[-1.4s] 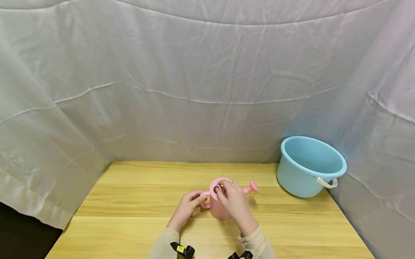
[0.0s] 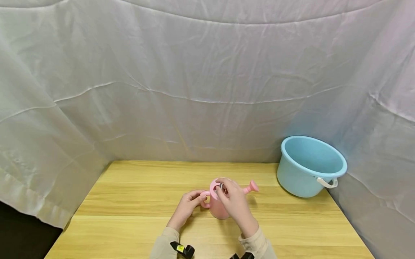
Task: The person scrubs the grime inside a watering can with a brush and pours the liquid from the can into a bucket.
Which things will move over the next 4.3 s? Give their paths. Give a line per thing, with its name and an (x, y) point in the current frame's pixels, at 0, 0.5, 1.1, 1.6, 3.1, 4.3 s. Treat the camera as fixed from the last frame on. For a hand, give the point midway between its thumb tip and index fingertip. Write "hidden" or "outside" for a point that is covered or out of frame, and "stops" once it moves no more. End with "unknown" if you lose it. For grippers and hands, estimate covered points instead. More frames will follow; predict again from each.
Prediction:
right hand: (218, 185) (217, 190) (219, 185) (218, 185) (225, 180) (225, 185)

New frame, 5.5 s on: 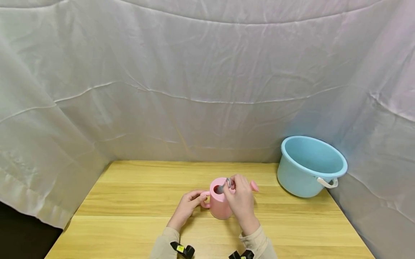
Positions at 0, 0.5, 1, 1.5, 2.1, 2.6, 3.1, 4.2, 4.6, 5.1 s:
right hand: (230, 183) (226, 185) (221, 186) (218, 188) (219, 187) (222, 186) (223, 185) (218, 189) (219, 188) (223, 185)

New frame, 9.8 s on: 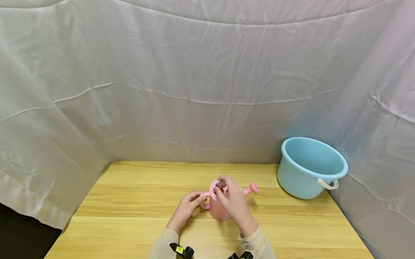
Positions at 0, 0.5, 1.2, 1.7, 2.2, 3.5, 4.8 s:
right hand: (217, 184) (217, 186) (223, 184) (225, 182) (226, 182) (226, 188) (228, 186)

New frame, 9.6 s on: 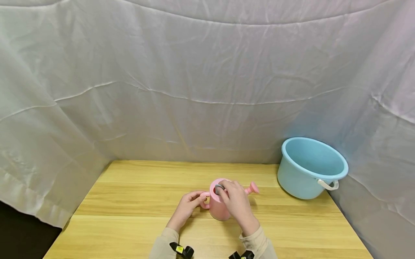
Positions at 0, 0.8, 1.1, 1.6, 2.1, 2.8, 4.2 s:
right hand: (219, 188) (222, 184) (221, 184) (219, 188) (218, 187) (222, 180) (217, 185)

